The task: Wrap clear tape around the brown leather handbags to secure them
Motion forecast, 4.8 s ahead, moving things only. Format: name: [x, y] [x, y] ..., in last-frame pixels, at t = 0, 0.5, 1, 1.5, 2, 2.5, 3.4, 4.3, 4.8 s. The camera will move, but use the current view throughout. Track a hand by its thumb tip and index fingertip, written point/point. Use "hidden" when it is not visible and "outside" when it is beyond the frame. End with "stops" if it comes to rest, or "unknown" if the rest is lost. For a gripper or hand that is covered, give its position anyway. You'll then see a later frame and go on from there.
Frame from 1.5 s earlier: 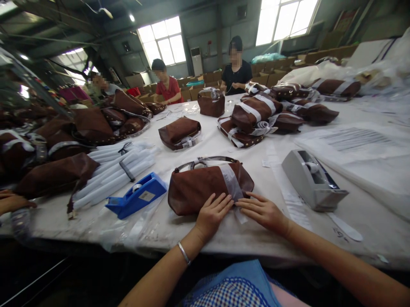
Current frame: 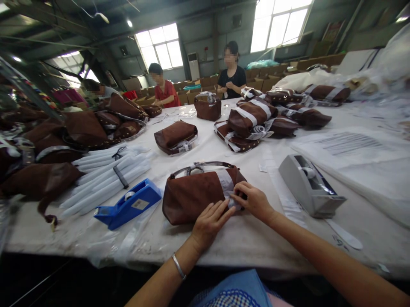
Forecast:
brown leather handbag: [204, 194] [203, 195] [199, 196] [199, 197] [198, 197] [200, 196] [201, 196] [205, 192] [197, 185]
white wrapping strip: [227, 185] [229, 189] [228, 188] [228, 188] [228, 188] [226, 188] [225, 188] [226, 189] [214, 174]
left hand: [222, 217]/[234, 208] [221, 213]/[234, 203] [218, 214]/[232, 202] [217, 214]/[232, 202] [217, 214]/[231, 199] [220, 213]/[229, 198] [220, 211]/[228, 201] [187, 224]/[197, 211] [190, 219]/[190, 203]
right hand: [232, 195]/[236, 195] [264, 185]/[260, 179] [318, 179]/[315, 183] [352, 208]/[345, 207] [357, 231]/[339, 224] [237, 204]/[241, 205] [227, 176]/[221, 169] [224, 218]/[220, 218] [216, 215]/[220, 207]

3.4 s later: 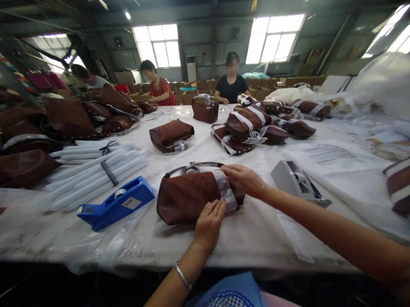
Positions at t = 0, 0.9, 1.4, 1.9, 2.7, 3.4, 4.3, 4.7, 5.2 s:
brown leather handbag: [199, 195] [204, 192] [196, 184] [204, 181] [209, 181] [204, 172] [190, 160] [189, 160] [193, 159]
white wrapping strip: [224, 188] [225, 190] [214, 174] [226, 166] [230, 168] [222, 157] [199, 144] [198, 143] [202, 143]
white wrapping strip: [293, 233] [293, 233] [293, 233] [293, 233] [293, 210] [264, 223] [224, 217] [223, 216] [224, 221]
left hand: [218, 212]/[226, 201] [183, 224]/[195, 210] [187, 219]/[189, 202] [192, 212]/[201, 201] [200, 210]/[207, 199] [194, 203]/[195, 190] [180, 195]/[174, 181] [179, 195]/[172, 181] [181, 193]/[177, 179]
right hand: [227, 177]/[220, 169] [223, 218]/[218, 218] [217, 215]/[220, 207] [300, 198]/[293, 189] [290, 216]/[283, 215] [247, 207]/[252, 192] [204, 189]/[201, 175] [213, 175]/[211, 177] [206, 212]/[205, 192]

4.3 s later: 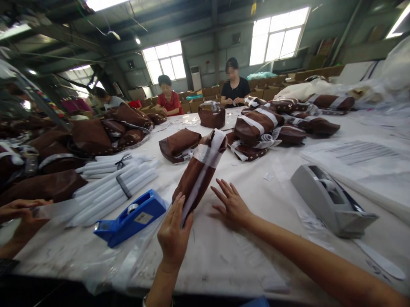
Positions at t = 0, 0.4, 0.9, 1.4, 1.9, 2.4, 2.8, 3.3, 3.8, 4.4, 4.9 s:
brown leather handbag: [199, 173] [198, 173] [201, 171] [227, 197] [232, 209] [228, 206] [231, 207] [236, 210] [238, 210] [232, 191] [238, 197]
white wrapping strip: [207, 155] [205, 155] [209, 154] [250, 187] [266, 214] [264, 214] [267, 215] [267, 210] [264, 204] [256, 185] [262, 193]
white wrapping strip: [240, 237] [238, 234] [241, 242] [244, 280] [235, 263] [238, 267] [238, 270] hidden hidden hidden hidden
left hand: [190, 211]/[182, 198] [189, 211]/[180, 197] [191, 209]/[185, 195] [215, 238]/[224, 227] [225, 248]/[233, 240] [223, 244]/[231, 235] [227, 249]/[234, 242] [228, 249]/[234, 242] [225, 248]/[233, 242] [226, 225]/[229, 219] [234, 228]/[235, 224]
right hand: [215, 202]/[211, 186] [224, 185]/[222, 187] [219, 228]/[216, 204] [227, 259]/[216, 254] [211, 186]/[210, 185] [204, 187]/[206, 183] [208, 185]/[208, 185] [214, 177]/[218, 178] [226, 184]/[222, 185] [221, 169]/[217, 167] [209, 180]/[205, 184]

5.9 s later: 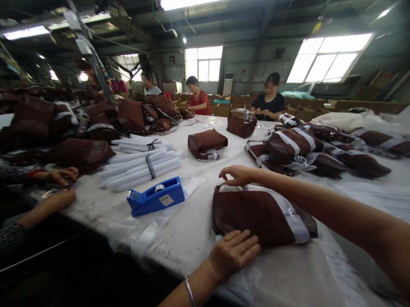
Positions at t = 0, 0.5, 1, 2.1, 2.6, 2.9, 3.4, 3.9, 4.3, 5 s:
brown leather handbag: [261, 216] [259, 217] [264, 218] [269, 215] [270, 215] [269, 212] [267, 217] stops
white wrapping strip: [293, 218] [299, 235] [290, 205] [299, 223] [302, 220] [303, 218] [298, 225] stops
white wrapping strip: [240, 281] [226, 188] [235, 191] [239, 212] [238, 207] [240, 205] [239, 211] stops
left hand: [255, 252]/[259, 249] [255, 255]/[260, 253] [252, 255]/[260, 252] [239, 239]/[250, 227] [242, 235]/[254, 220] [243, 233]/[255, 219] [239, 242]/[250, 233] [233, 243]/[244, 236] [233, 242]/[244, 236] [233, 242]/[245, 233]
right hand: [229, 185]/[225, 183] [226, 189]/[232, 193] [240, 194]/[236, 192] [263, 260]/[254, 252] [238, 249]/[238, 250] [246, 255]/[242, 256] [251, 275]/[252, 267] [264, 284]/[244, 263] [250, 277]/[235, 267] [255, 276]/[242, 270]

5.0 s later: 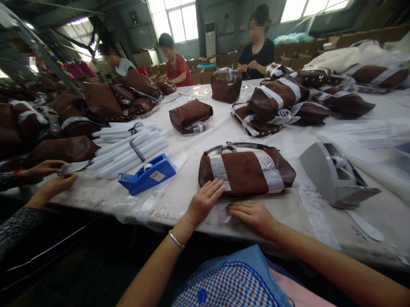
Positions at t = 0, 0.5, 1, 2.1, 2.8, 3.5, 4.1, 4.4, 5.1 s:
brown leather handbag: [245, 171] [245, 171] [245, 171] [246, 172] [246, 171] [239, 172] [237, 172] stops
left hand: [218, 196]/[226, 186] [217, 196]/[225, 187] [217, 198]/[224, 190] [218, 189]/[214, 177] [218, 184]/[219, 182] [222, 194]/[224, 183] [222, 194]/[223, 182] stops
right hand: [236, 215]/[226, 214] [234, 212]/[226, 210] [234, 204]/[225, 202] [226, 188]/[225, 186] [225, 182]/[223, 170] [311, 173]/[311, 162] outside unknown

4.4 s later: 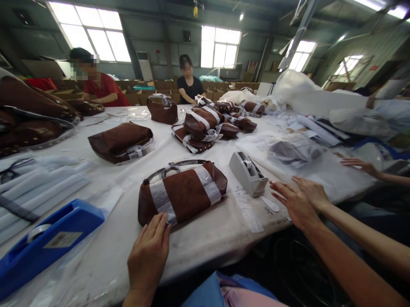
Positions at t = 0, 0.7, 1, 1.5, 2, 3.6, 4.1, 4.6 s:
brown leather handbag: [183, 193] [180, 192] [195, 188] [199, 188] [198, 188] hidden [235, 106] [235, 106]
brown leather handbag: [121, 142] [121, 142] [121, 142] [121, 142] [121, 142] [121, 142] [123, 136] [124, 129]
white wrapping strip: [208, 184] [208, 182] [213, 182] [219, 193] [219, 190] hidden [243, 97] [243, 97]
white wrapping strip: [162, 200] [161, 201] [171, 199] [177, 198] [176, 198] hidden hidden [232, 105]
left hand: [169, 226]/[167, 212] [168, 226]/[165, 210] [158, 227]/[157, 208] [155, 230]/[158, 214] [155, 232]/[160, 214] [152, 134]/[147, 126] [126, 155]/[128, 148] [130, 129]/[127, 123]

